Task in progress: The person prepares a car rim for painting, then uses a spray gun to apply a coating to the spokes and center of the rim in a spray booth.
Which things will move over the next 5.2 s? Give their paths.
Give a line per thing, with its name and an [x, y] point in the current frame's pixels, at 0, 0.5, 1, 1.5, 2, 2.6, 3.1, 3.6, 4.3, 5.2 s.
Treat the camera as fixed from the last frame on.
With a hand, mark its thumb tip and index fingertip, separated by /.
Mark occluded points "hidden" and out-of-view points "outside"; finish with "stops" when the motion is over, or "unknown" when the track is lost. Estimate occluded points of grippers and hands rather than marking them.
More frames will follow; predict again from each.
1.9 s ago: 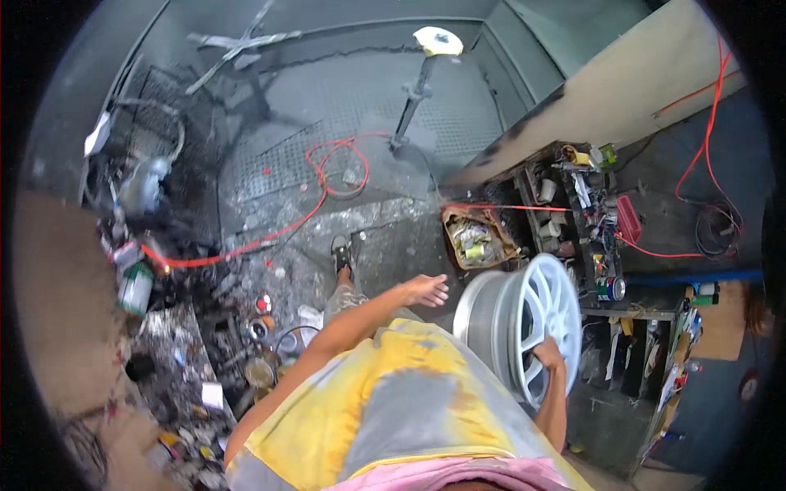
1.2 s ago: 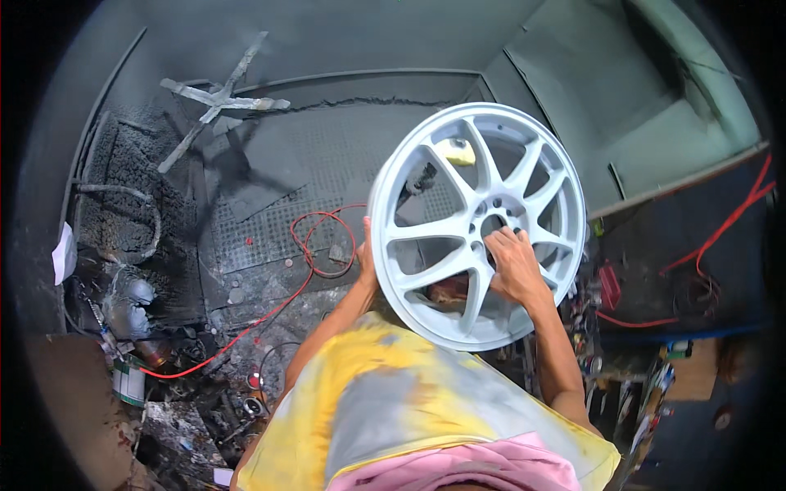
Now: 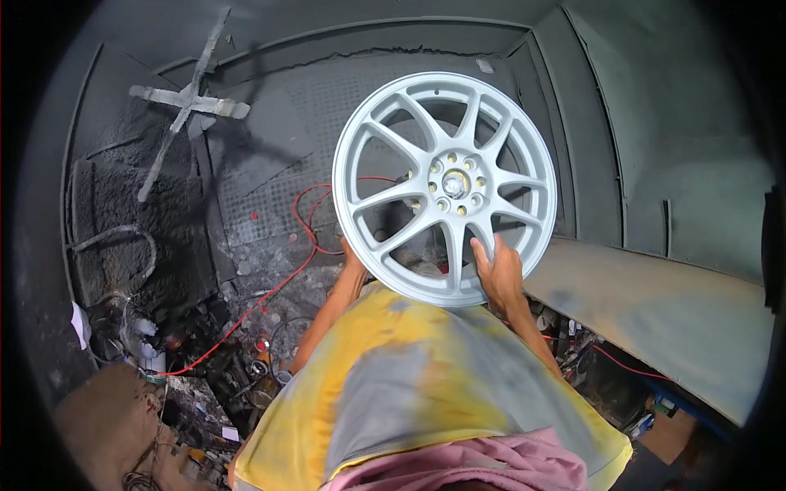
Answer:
spray gun with paper-covered cup: [93, 344] [93, 344] [93, 344] [102, 325] [108, 251] [610, 272] [637, 311] [558, 244] [497, 232] [591, 208]
left hand: [351, 209]/[372, 218] [344, 206]/[363, 216] [129, 330]/[128, 334] [127, 343]/[132, 349] [162, 304]/[161, 299] [501, 313]/[494, 279] [540, 317]/[552, 291] [514, 289]/[519, 277] [415, 189]/[414, 160] [400, 162]/[387, 133]
right hand: [472, 241]/[485, 244] [466, 239]/[478, 238] [349, 241]/[355, 231] [246, 311]/[248, 305] [147, 305]/[152, 264] [543, 213]/[565, 180] [588, 279]/[605, 241] [521, 235]/[530, 212] [455, 235]/[457, 205] [560, 207]/[568, 195]

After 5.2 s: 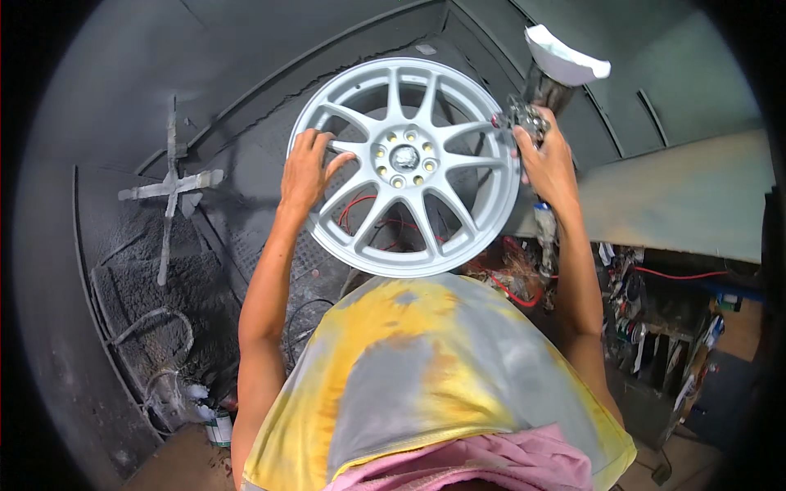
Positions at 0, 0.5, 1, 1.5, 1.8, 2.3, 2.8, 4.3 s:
spray gun with paper-covered cup: [534, 108] [531, 249] [436, 274] [460, 244] [536, 232] [566, 200] [485, 139] [149, 411]
left hand: [353, 158]/[332, 138] [353, 185]/[335, 176] [377, 253]/[367, 227] [291, 149]/[291, 152] [386, 65]/[379, 67] [471, 192]/[470, 184] [410, 201]/[405, 187] [193, 412]/[209, 412]
right hand: [519, 130]/[524, 116] [511, 263]/[514, 237] [439, 289]/[428, 254] [445, 277]/[439, 240] [477, 270]/[483, 235] [509, 245]/[518, 214] [471, 168]/[472, 145] [292, 367]/[280, 353]

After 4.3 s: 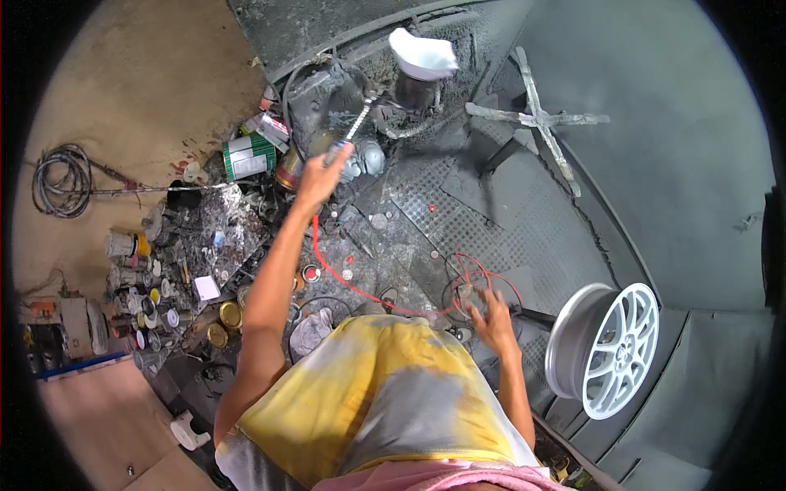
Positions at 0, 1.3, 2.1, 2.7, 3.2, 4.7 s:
white alloy car rim: [604, 350] [604, 350] [603, 347] [660, 373] [680, 370] [632, 353]
spray gun with paper-covered cup: [399, 88] [371, 66] stops
left hand: [349, 149]/[341, 173] [387, 166]/[374, 169] [646, 280]/[621, 269] [705, 277]/[680, 270] [711, 213]/[696, 233] [619, 259]/[609, 258]
right hand: [469, 308]/[478, 290] [507, 380]/[510, 376] [542, 406]/[531, 394] [604, 435]/[602, 418] [653, 468]/[673, 436] [626, 448]/[635, 422]

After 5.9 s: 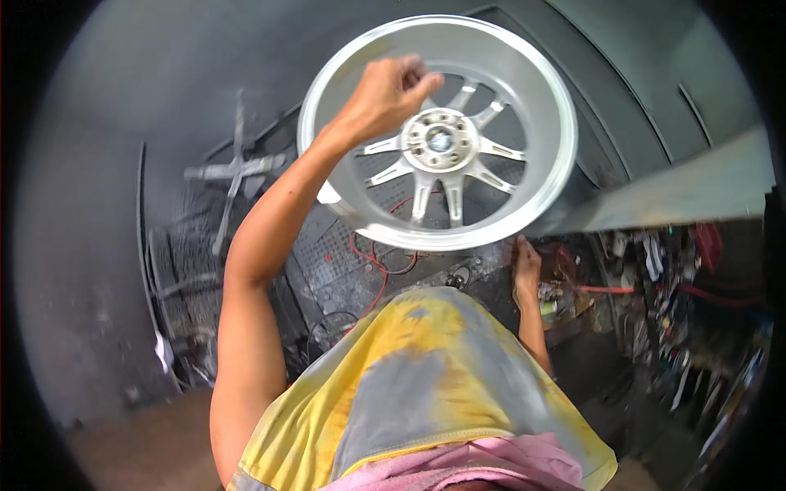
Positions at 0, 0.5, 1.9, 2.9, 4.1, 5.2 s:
white alloy car rim: [437, 135] [437, 135] [437, 135] [437, 135] [437, 135] [456, 149]
spray gun with paper-covered cup: [169, 363] [169, 363] [133, 257] [214, 325] [440, 162] [532, 198]
left hand: [434, 85]/[420, 92] [173, 342]/[181, 345] [227, 271]/[208, 246] [468, 267]/[478, 237] [328, 205]/[351, 212] [374, 210]/[385, 214]
right hand: [521, 239]/[508, 244] [388, 270]/[394, 270] [171, 227]/[175, 200] [429, 194]/[445, 129] [455, 230]/[481, 204] [529, 249]/[555, 229]

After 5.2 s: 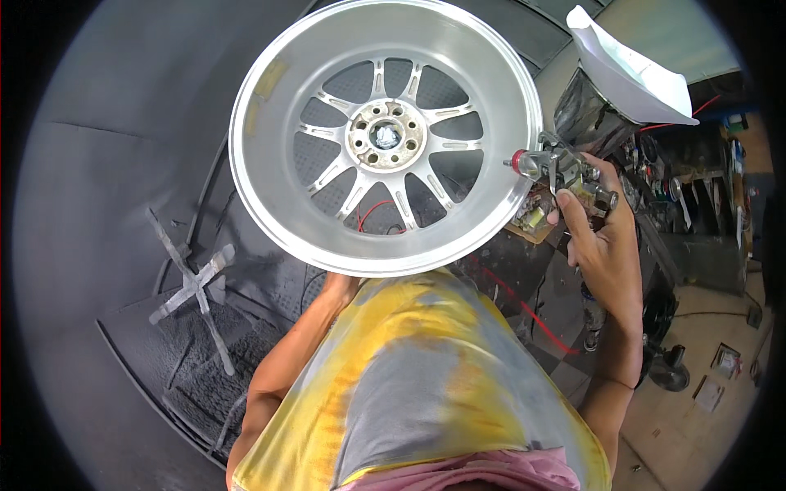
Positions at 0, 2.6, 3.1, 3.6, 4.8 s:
white alloy car rim: [386, 135] hidden hidden hidden [362, 141]
spray gun with paper-covered cup: [575, 160] [549, 168] [551, 149] [523, 100] [471, 90]
right hand: [562, 197]/[567, 164] [537, 203]/[546, 166] [540, 185]/[550, 156] [512, 136]/[517, 112] [458, 128]/[468, 106]

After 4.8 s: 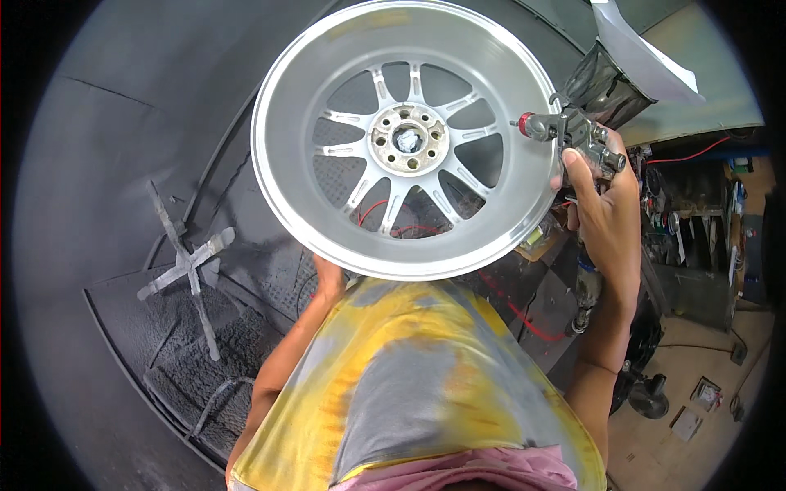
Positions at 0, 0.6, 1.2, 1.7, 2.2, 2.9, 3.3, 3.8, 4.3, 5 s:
white alloy car rim: [408, 139] hidden hidden [389, 137] [388, 140] [384, 139] [392, 135] [397, 137] stops
spray gun with paper-covered cup: [585, 123] [580, 115] [596, 124] [577, 124] [556, 86] [434, 131] [434, 168] [428, 130] [551, 80] [517, 187]
right hand: [572, 151]/[574, 133] [566, 148]/[570, 129] [573, 157]/[577, 135] [558, 161]/[559, 134] [535, 123]/[537, 105] [432, 177]/[431, 146] [437, 221]/[431, 189] [419, 178]/[425, 140] [536, 116]/[540, 97] [510, 230]/[504, 198]

